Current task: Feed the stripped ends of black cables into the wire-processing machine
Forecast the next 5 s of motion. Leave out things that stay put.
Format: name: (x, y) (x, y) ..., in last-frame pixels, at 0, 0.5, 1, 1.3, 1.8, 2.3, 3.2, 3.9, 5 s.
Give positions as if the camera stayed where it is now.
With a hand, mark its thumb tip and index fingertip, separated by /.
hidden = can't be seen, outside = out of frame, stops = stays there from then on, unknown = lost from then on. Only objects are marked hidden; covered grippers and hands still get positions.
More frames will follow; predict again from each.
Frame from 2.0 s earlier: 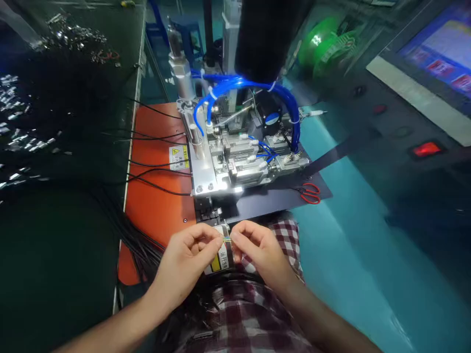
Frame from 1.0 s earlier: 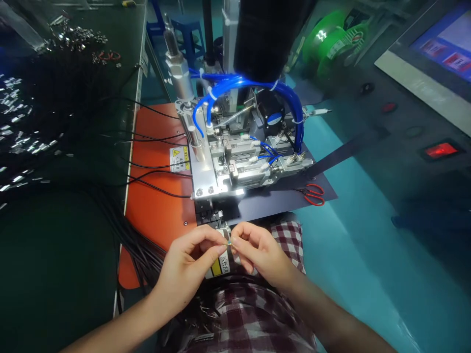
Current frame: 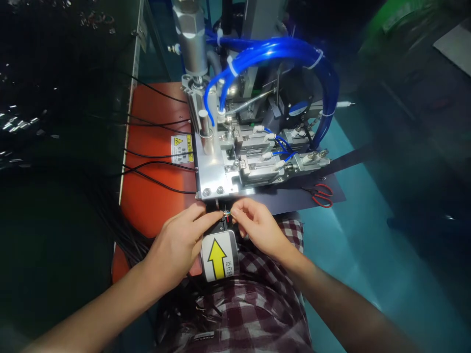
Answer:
left hand: (207, 224)/(226, 215) (209, 223)/(226, 214) (211, 224)/(225, 216) (207, 224)/(223, 214) (207, 227)/(220, 215) (208, 226)/(218, 218) (205, 226)/(219, 220) (205, 224)/(218, 224) (196, 234)/(217, 215)

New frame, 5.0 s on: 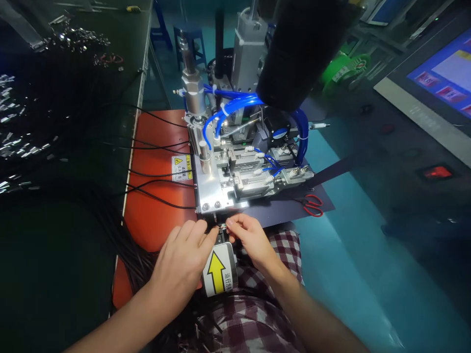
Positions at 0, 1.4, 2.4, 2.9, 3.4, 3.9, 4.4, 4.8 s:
black cable with stripped end: (220, 227) (192, 238) (192, 237) (151, 231) (156, 220) stops
black cable with stripped end: hidden hidden hidden hidden (159, 298) (195, 281) (235, 258) (232, 256)
left hand: (197, 247)/(216, 228) (167, 278)/(184, 243) (171, 270)/(186, 236) (172, 252)/(183, 223) (153, 288)/(158, 298) (148, 282)/(159, 272) (240, 267)/(252, 256) (234, 261)/(240, 245)
right hand: (226, 219)/(228, 229) (227, 218)/(229, 229) (234, 214)/(229, 227) (249, 232)/(250, 242) (247, 258)/(253, 268) (259, 267)/(230, 284) (265, 246)/(251, 262) (249, 249)/(247, 261)

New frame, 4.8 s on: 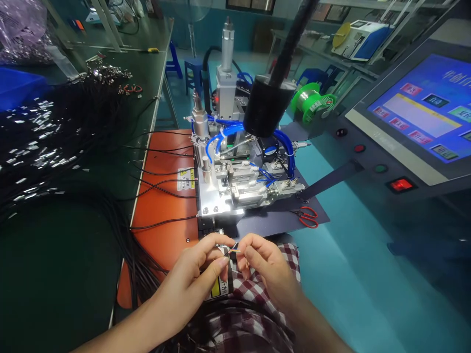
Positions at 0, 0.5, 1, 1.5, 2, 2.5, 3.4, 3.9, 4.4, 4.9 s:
left hand: (229, 256)/(235, 244) (231, 260)/(240, 253) (234, 258)/(232, 258) (234, 255)/(229, 257) (229, 251)/(227, 254) (229, 251)/(227, 254) (230, 253)/(228, 263) (232, 258)/(230, 265) (229, 256)/(225, 263) (227, 253)/(225, 258)
right hand: (242, 245)/(240, 257) (237, 251)/(240, 258) (237, 257)/(237, 262) (235, 251)/(235, 258) (230, 255)/(231, 262) (238, 257)/(233, 257) (235, 251)/(238, 261) (235, 256)/(238, 268) (230, 260)/(233, 262) (227, 260)/(232, 266)

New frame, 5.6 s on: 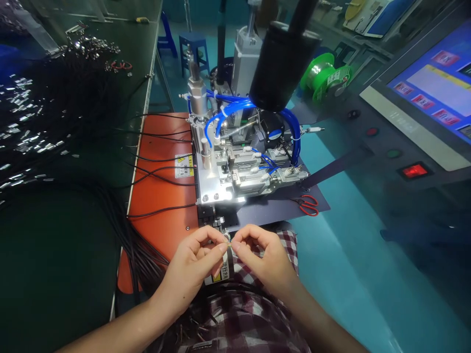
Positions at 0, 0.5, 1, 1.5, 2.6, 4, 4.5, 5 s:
right hand: (234, 243)/(235, 249) (228, 245)/(232, 249) (229, 244)/(233, 249) (228, 245)/(232, 250) (231, 248)/(231, 256) (228, 247)/(228, 257) (229, 249)/(231, 259) (228, 256)/(229, 268)

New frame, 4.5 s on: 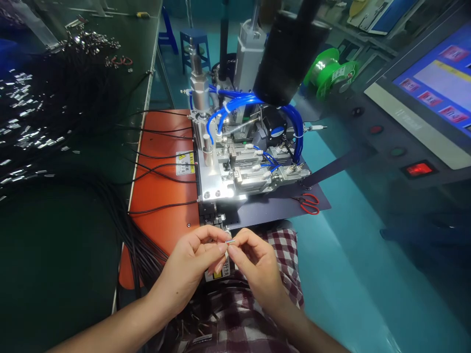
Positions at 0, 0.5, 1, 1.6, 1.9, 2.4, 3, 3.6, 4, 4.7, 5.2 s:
black cable with stripped end: (227, 244) (225, 247) (229, 247) (230, 247) (231, 254) (232, 254) (234, 254) (233, 251) (234, 251) (237, 261) (237, 263)
left hand: (230, 244)/(230, 242) (229, 239)/(226, 247) (231, 242)/(231, 246) (234, 246)/(232, 245) (236, 253)/(238, 258) (234, 251)/(234, 262) (238, 252)/(234, 260) (237, 251)/(233, 254) (236, 251)/(233, 252) (238, 262)/(236, 264) (239, 264)/(238, 268)
right hand: (230, 245)/(232, 256) (228, 252)/(229, 264) (231, 251)/(232, 262) (233, 252)/(234, 264) (247, 239)/(237, 240) (234, 247)/(239, 254) (251, 233)/(247, 252) (239, 250)/(240, 255) (241, 250)/(241, 253) (249, 258)/(245, 268) (247, 261)/(246, 273)

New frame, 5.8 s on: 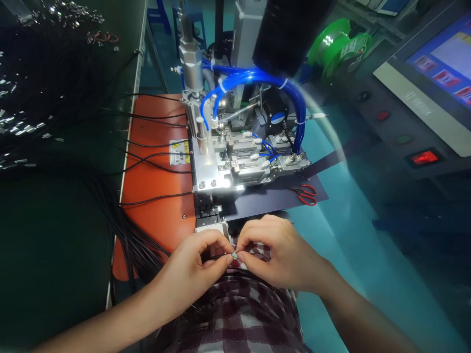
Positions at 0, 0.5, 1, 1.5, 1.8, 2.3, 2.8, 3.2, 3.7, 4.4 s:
black cable with stripped end: (233, 256) (232, 254) (234, 251) (224, 235) (220, 229) (217, 227) (219, 227) (219, 228) (224, 235) (224, 235)
left hand: (234, 254)/(233, 260) (235, 255)/(233, 261) (236, 254)/(234, 260) (226, 232)/(222, 241) (222, 226)/(218, 237) (218, 221)/(214, 235) (221, 224)/(217, 236) (220, 223)/(216, 235) (227, 232)/(222, 242) (226, 232)/(224, 242)
right hand: (244, 253)/(244, 259) (243, 253)/(244, 260) (242, 245)/(243, 251) (235, 226)/(234, 235) (233, 231)/(231, 236) (227, 233)/(227, 239) (224, 227)/(225, 231) (224, 230)/(227, 234) (230, 236)/(232, 239) (227, 230)/(231, 235)

